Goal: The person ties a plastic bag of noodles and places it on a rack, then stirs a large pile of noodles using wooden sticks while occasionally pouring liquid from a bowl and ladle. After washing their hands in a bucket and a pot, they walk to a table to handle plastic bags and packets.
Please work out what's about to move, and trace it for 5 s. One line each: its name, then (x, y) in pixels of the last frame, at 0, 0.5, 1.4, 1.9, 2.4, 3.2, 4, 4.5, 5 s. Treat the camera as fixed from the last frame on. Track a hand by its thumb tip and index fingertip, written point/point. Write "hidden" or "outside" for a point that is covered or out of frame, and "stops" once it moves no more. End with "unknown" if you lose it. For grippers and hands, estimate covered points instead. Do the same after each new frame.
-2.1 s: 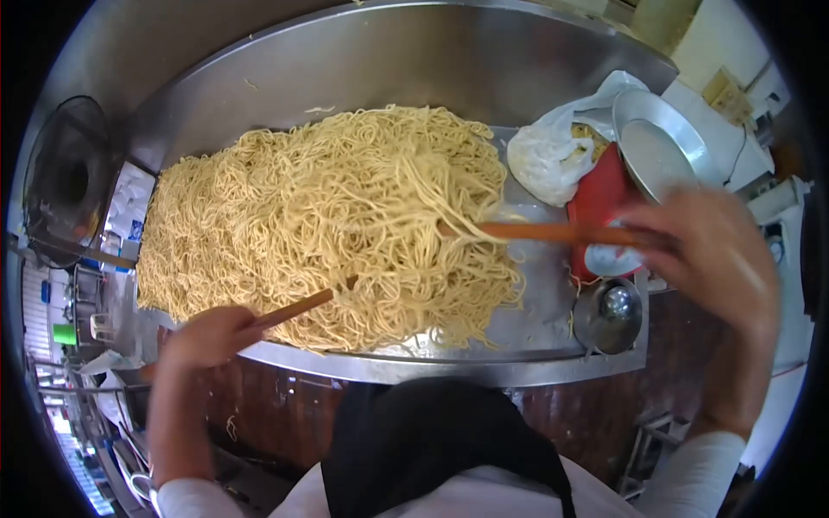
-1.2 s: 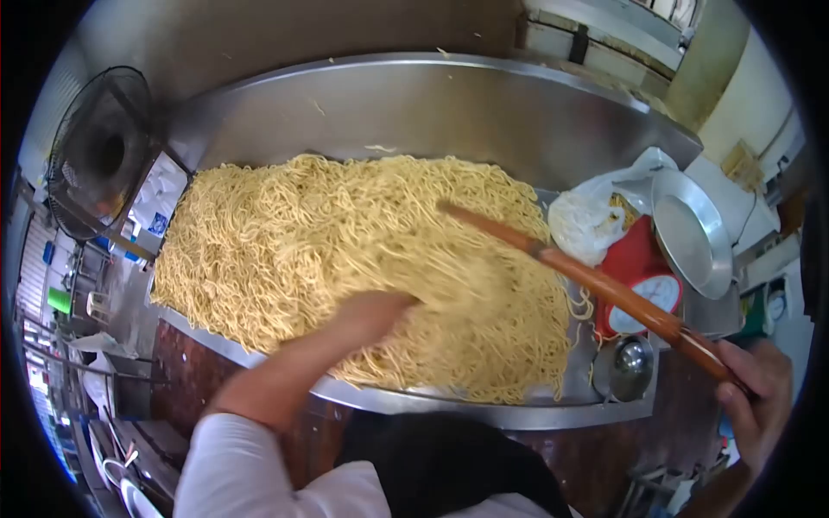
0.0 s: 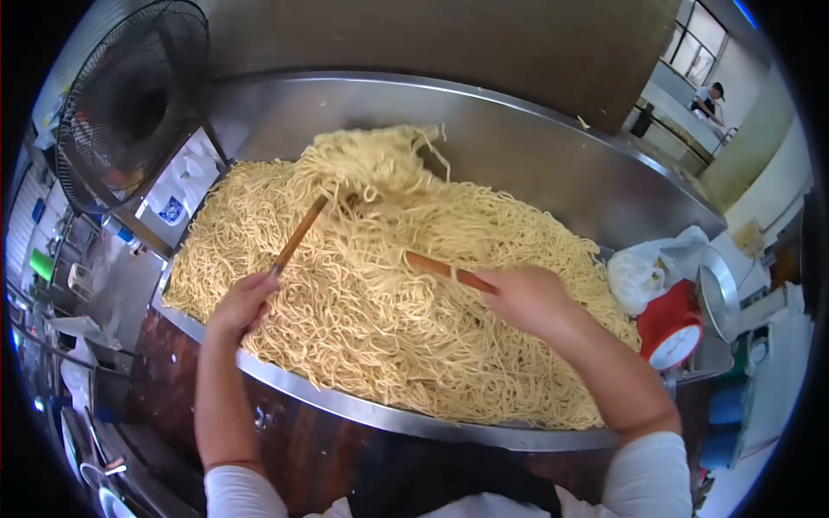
long wooden stick: (285, 255) (392, 249) (456, 368) (489, 410) (456, 316) (511, 368) (507, 372) (448, 312) (491, 335)
long wooden stick: (473, 281) (638, 371) (629, 310) (676, 397) (616, 304) (520, 355) (512, 356) (450, 305) (494, 331)
pile of yellow noodles: (389, 291) (415, 290) (488, 324) (509, 338) (492, 343) (365, 273) (334, 253) (324, 240) (335, 258)
left hand: (274, 283)/(275, 293) (393, 259)/(380, 258) (504, 356)/(491, 351) (501, 421)/(483, 419) (463, 358)/(459, 359) (360, 181)/(354, 169) (345, 173)/(347, 158) (338, 190)/(352, 165) (259, 231)/(244, 209)
right hand: (495, 290)/(488, 276) (697, 406)/(698, 389) (647, 329)/(645, 324) (723, 434)/(726, 413) (622, 420)/(621, 405) (544, 438)/(545, 399) (525, 438)/(539, 407) (490, 347)/(493, 315) (540, 414)/(542, 351)

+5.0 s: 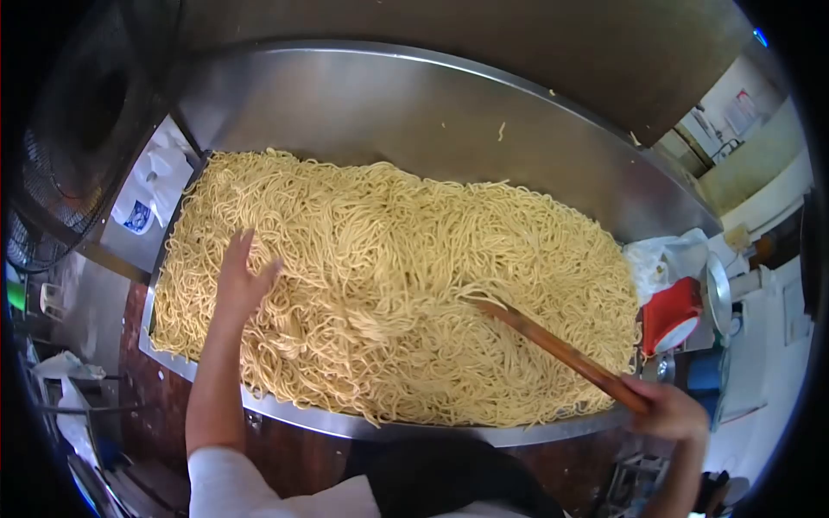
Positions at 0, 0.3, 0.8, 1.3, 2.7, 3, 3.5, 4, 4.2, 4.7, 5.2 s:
long wooden stick: (565, 356) (598, 367) (491, 355) (501, 372) stops
long wooden stick: (575, 356) (604, 342) (495, 350) (506, 366) stops
small steel oil bowl: (658, 372) (658, 372) (658, 372) (658, 372) (527, 347) (451, 346) (396, 330) (321, 354) (268, 365) (271, 301) (365, 167)
small steel ladle: (664, 373) (664, 373) (664, 373) (664, 373) (558, 356) (462, 363) (400, 342) (364, 365) (372, 316) (338, 213) (388, 232)
pile of yellow noodles: (395, 291) (381, 282) stops
left hand: (276, 258)/(248, 227) (343, 240)/(333, 218) (360, 330)/(355, 314) (430, 359)/(430, 343) (541, 404)/(517, 359) (426, 384)/(391, 345) (348, 346)/(330, 302) (278, 362)/(271, 330) (234, 379)/(231, 349) (238, 332)/(224, 285) (320, 177)/(321, 121)
right hand: (627, 426)/(622, 373) (681, 466)/(677, 414) (495, 398)/(503, 363) (625, 390)/(610, 397) (581, 382)/(581, 386) (493, 416)/(510, 392) (476, 345)/(456, 324) (437, 370)/(426, 364) (429, 317)/(422, 316) (395, 229)/(383, 222) (442, 243)/(441, 243)

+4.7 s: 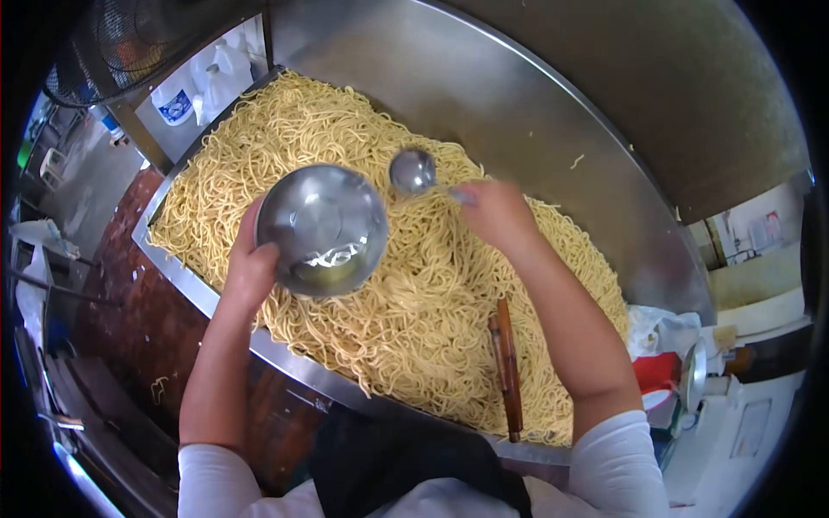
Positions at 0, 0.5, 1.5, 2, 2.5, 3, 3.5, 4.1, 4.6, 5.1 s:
long wooden stick: (501, 372) (501, 372) (501, 372) (501, 372) (501, 372) (501, 372) (501, 372) (496, 369) (516, 370) (554, 394)
long wooden stick: (510, 366) (510, 366) (510, 366) (510, 366) (510, 366) (510, 366) (510, 366) (509, 366) (528, 367) (564, 377)
small steel oil bowl: (320, 231) (472, 140) (311, 196) (561, 324) (606, 381) (614, 433) stops
small steel ladle: (413, 172) (450, 210) (379, 278) (560, 343) (601, 413) (623, 433) stops
pile of yellow noodles: (395, 259) (395, 259) (395, 259) (395, 259) (395, 259) (395, 259) (395, 259) (430, 270) (425, 283) (408, 258)
left hand: (275, 250)/(275, 195) (431, 129)/(460, 79) (255, 215)/(254, 144) (514, 316)/(570, 274) (604, 369)/(609, 339) (621, 423)/(609, 417) (620, 446)/(621, 430) (445, 293)/(446, 266) (569, 118)/(572, 95) (389, 225)/(379, 196)
right hand: (472, 207)/(460, 197) (505, 237)/(500, 237) (450, 309)/(445, 305) (592, 379)/(592, 367) (601, 457)/(605, 442) (618, 463)/(622, 454) (624, 448)/(626, 442) (517, 420)/(513, 403) (530, 432)/(542, 404) (606, 499)/(615, 459)

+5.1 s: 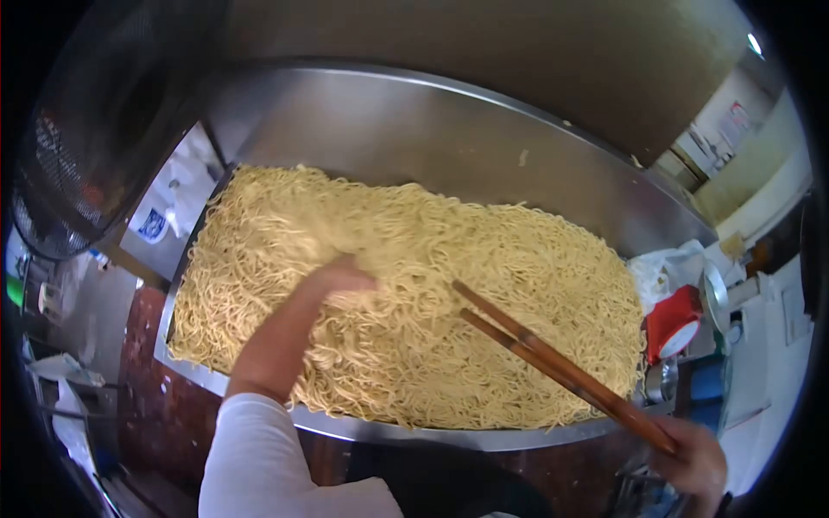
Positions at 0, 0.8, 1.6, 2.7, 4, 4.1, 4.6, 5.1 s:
long wooden stick: (563, 378) (442, 321) (485, 398) (471, 332) (668, 372) (680, 367) (638, 304) (588, 360)
long wooden stick: (563, 363) (436, 306) (490, 379) (471, 323) (669, 365) (682, 359) (639, 300) (590, 356)
pile of yellow noodles: (408, 298) (368, 292) (377, 300) (358, 291) (566, 320) (519, 316) (539, 316) (537, 320)
left hand: (375, 281)/(359, 257) (309, 258)/(296, 243) (311, 325)/(312, 305) (271, 286)/(263, 265) (570, 302)/(544, 282) (583, 328)/(559, 309) (440, 338)/(406, 303) (554, 325)/(541, 280)
right hand: (646, 453)/(642, 415) (478, 351)/(474, 329) (538, 439)/(538, 410) (534, 387)/(527, 357) (702, 416)/(698, 396) (713, 410)/(709, 393) (651, 323)/(642, 304) (593, 377)/(577, 351)

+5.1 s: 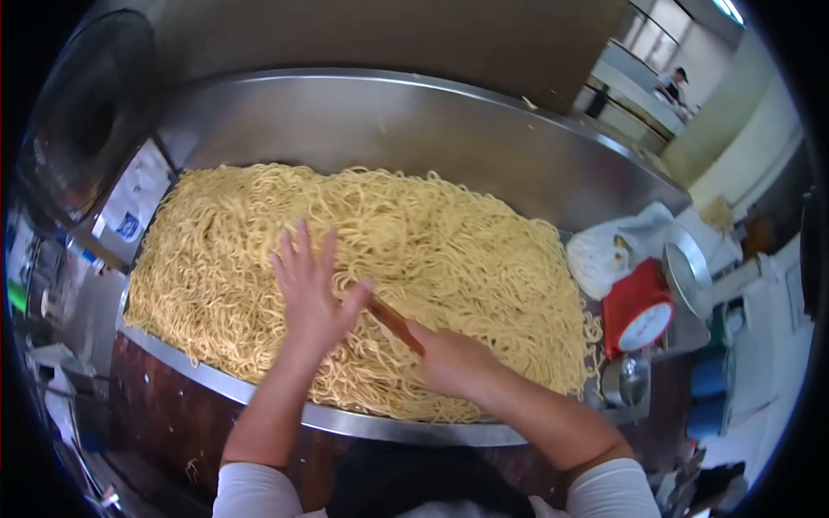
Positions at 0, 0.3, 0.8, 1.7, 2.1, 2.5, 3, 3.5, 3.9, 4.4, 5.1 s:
long wooden stick: (399, 330) (597, 362) (599, 352) (552, 363) (556, 373) (532, 418) hidden hidden hidden hidden hidden
long wooden stick: (403, 325) (603, 355) (603, 350) (557, 357) (543, 373) (529, 422) hidden hidden hidden hidden hidden
pile of yellow noodles: (369, 285) (396, 289) (381, 294) (366, 300) (367, 311) (131, 302) stops
left hand: (369, 286)/(331, 231) (400, 277)/(385, 224) (499, 399)/(499, 353) (497, 387)/(475, 347) (513, 395)/(483, 360) outside/(365, 504) outside outside outside outside outside
right hand: (441, 360)/(427, 325) (655, 429)/(647, 385) (659, 415)/(650, 382) (597, 409)/(589, 376) (557, 403)/(568, 367) (463, 456)/(442, 435) outside unknown

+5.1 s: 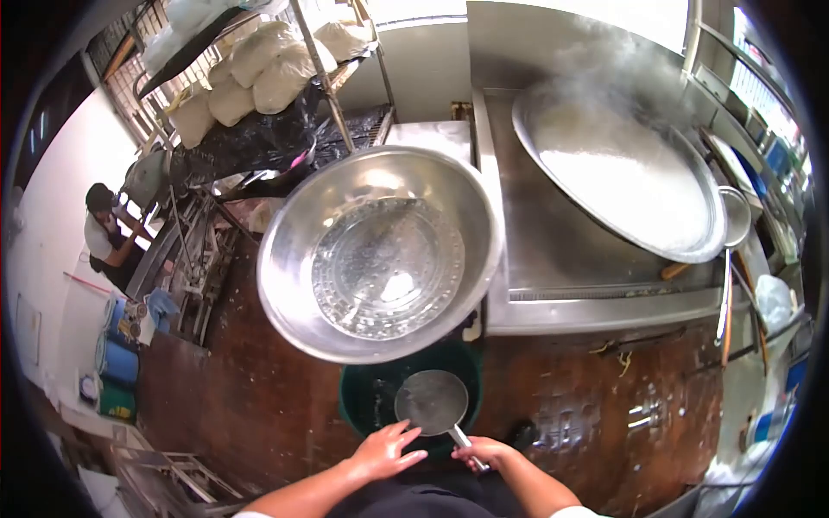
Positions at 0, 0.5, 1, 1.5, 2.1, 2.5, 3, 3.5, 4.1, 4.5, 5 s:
steel water dipper with handle: (431, 401) (561, 351) (571, 258) (562, 250) (550, 254) (550, 254) (550, 254) (550, 254) (550, 254) (548, 259) (574, 239)
left hand: (424, 454)/(418, 427) (506, 370)/(505, 362) (543, 279)/(538, 277) (520, 241)/(519, 262) (538, 222)/(541, 229) (549, 213)/(585, 239) (531, 240)/(544, 248) (513, 248)/(525, 254) (547, 273)/(553, 273) (535, 385)/(526, 387) (463, 506)/(462, 511)
right hand: (452, 452)/(456, 450) (600, 426)/(598, 418) (599, 339)/(595, 334) (580, 285)/(584, 294) (528, 233)/(517, 241) (555, 238)/(547, 250) (524, 247)/(515, 249) (530, 252)/(526, 263) (605, 257)/(599, 262) (543, 303)/(540, 313) (610, 299)/(610, 293)

